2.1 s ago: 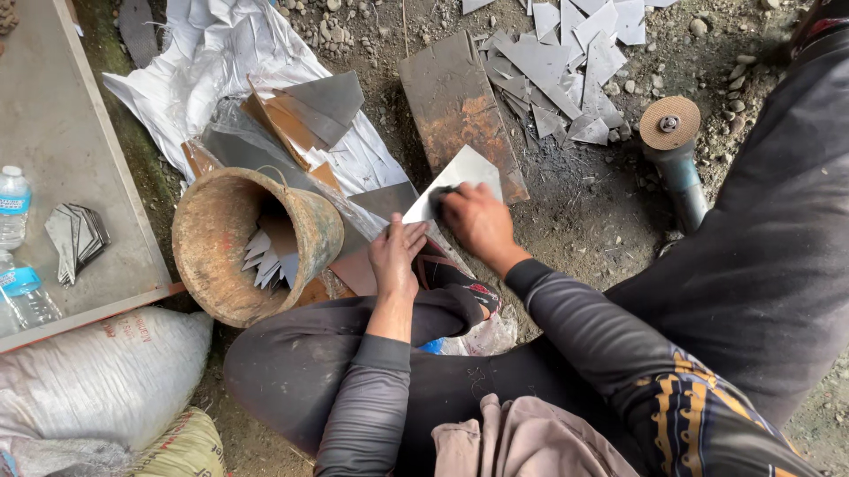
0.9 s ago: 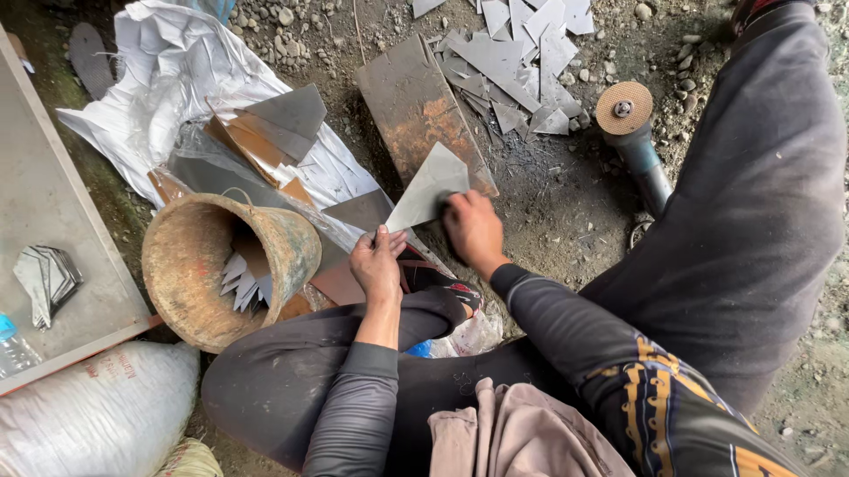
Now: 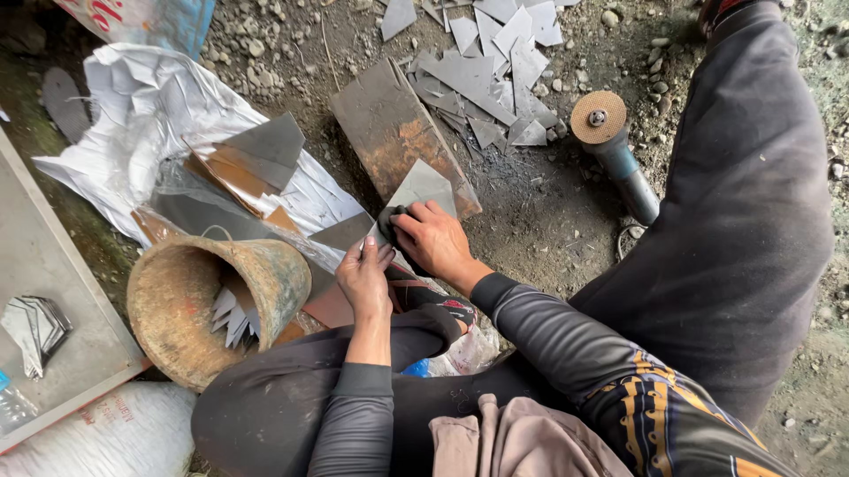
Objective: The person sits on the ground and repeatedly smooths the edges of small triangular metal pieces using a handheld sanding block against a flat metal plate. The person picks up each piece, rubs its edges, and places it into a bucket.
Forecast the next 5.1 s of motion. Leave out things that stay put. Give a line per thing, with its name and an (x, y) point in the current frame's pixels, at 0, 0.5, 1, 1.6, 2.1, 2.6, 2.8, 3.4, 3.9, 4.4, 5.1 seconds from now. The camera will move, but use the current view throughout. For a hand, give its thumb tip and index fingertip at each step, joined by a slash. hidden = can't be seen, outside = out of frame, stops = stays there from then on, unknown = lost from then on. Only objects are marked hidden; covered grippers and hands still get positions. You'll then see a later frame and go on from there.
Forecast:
large kite-shaped metal piece: (421, 193) (410, 206) (414, 206) (409, 206) (421, 193) (406, 205) (417, 193) (407, 210) (412, 233) (418, 240) (410, 235)
black sanding cloth: (391, 223) (444, 202) (442, 191) (436, 186) (379, 216) (436, 203) (382, 217) (444, 210) (475, 230) (451, 227) (430, 224)
left hand: (369, 238)/(375, 235) (367, 237)/(374, 234) (371, 235)/(377, 231) (368, 235)/(373, 230) (365, 238)/(374, 233) (365, 236)/(372, 232) (365, 238)/(372, 236) (371, 237)/(349, 216) (384, 261)/(377, 251) (371, 249)/(381, 249) (371, 246)/(382, 244)
right hand: (398, 233)/(397, 222) (446, 187)/(448, 179) (440, 173)/(442, 163) (436, 177)/(438, 170) (385, 228)/(390, 219) (437, 193)/(439, 184) (393, 229)/(394, 222) (444, 200)/(448, 191) (486, 189)/(492, 187) (458, 203)/(464, 196) (428, 211)/(430, 203)

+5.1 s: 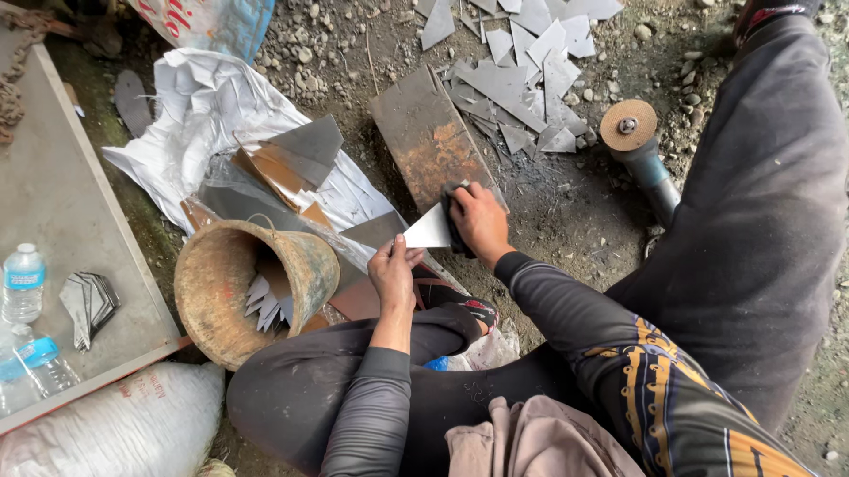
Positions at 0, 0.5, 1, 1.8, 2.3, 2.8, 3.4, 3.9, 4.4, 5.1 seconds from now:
large kite-shaped metal piece: (435, 228) (438, 218) (445, 218) (449, 214) (445, 213) (439, 211) (459, 190) (437, 217) (456, 206) (439, 216)
black sanding cloth: (455, 217) (466, 211) (482, 222) (484, 229) (478, 213) (463, 203) (454, 243) (466, 201) (402, 239) (442, 253)
left hand: (399, 236)/(409, 235) (394, 238)/(405, 236) (394, 241)/(404, 239) (397, 236)/(404, 237) (400, 221)/(407, 217) (399, 220)/(406, 217) (404, 220)/(407, 219) (402, 219)/(408, 216) (370, 227)/(402, 232) (384, 243)/(402, 234)
right hand: (453, 204)/(456, 197) (468, 214)/(468, 204) (483, 222)/(486, 214) (484, 233)/(489, 226) (478, 185)/(483, 177) (462, 201)/(464, 192) (437, 220)/(436, 211) (474, 173)/(477, 166) (411, 240)/(409, 229) (445, 235)/(444, 227)

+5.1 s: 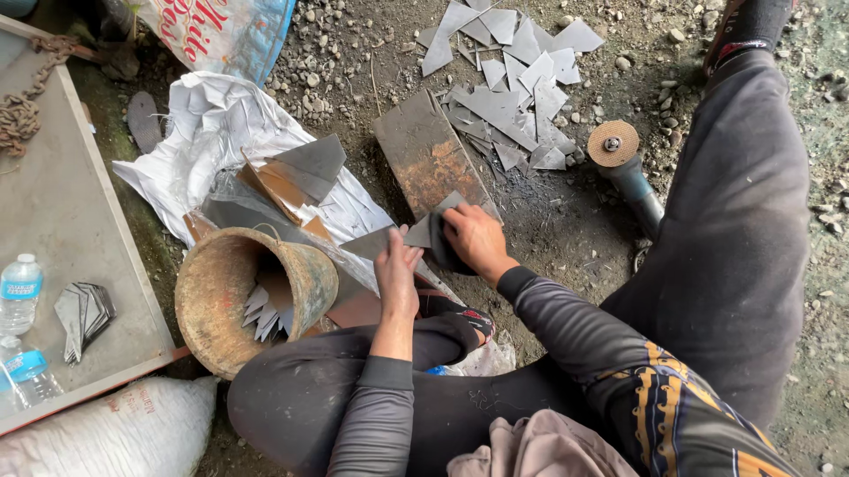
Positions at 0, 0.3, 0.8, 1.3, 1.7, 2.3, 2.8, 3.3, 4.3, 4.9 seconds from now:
large kite-shaped metal piece: (440, 219) (446, 222) (398, 224) (220, 303) (288, 297) stops
black sanding cloth: (444, 244) (477, 245) (512, 260) (535, 282) (531, 276) (516, 249) (491, 223) (493, 217) (493, 229) (458, 248)
small kite-shaped metal piece: (367, 244) (367, 244) (367, 244) (367, 244) (367, 244) (367, 244) (367, 244) (387, 244) (452, 244) (444, 235)
left hand: (389, 232)/(406, 227) (397, 237)/(402, 227) (312, 272)/(324, 259) (129, 406)/(143, 383) (206, 359)/(191, 355) (358, 218)/(352, 213) (368, 250)/(366, 242) (364, 254)/(360, 239) (427, 252)/(432, 253) (426, 254)/(432, 252)
right hand: (447, 226)/(447, 219) (482, 227)/(484, 219) (522, 236)/(529, 231) (534, 251)/(541, 244) (532, 249)/(539, 242) (527, 209)/(526, 207) (499, 209)/(498, 198) (504, 198)/(504, 189) (497, 217)/(501, 195) (462, 231)/(459, 223)

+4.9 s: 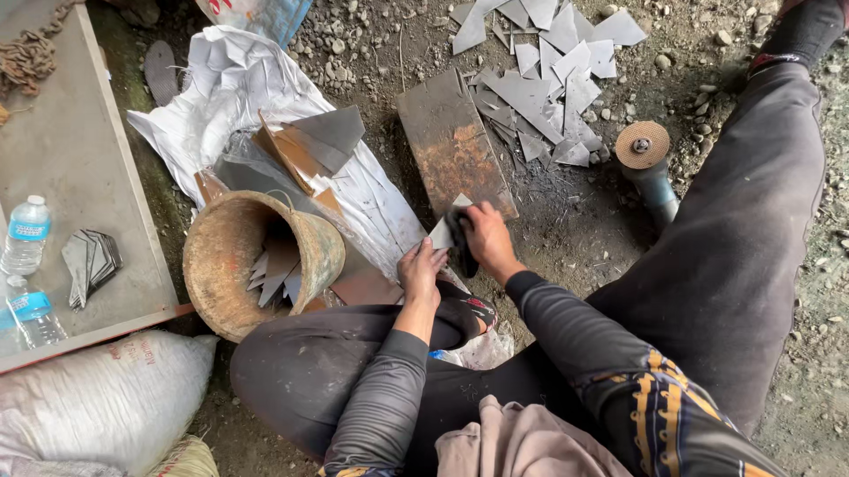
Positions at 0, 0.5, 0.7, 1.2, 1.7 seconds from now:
black sanding cloth: (460, 238) (454, 236) (474, 225) (453, 251) (476, 241)
right hand: (467, 222)/(465, 213) (456, 218)/(456, 211) (478, 205)/(482, 204) (454, 235)/(459, 230) (483, 217)/(489, 214)

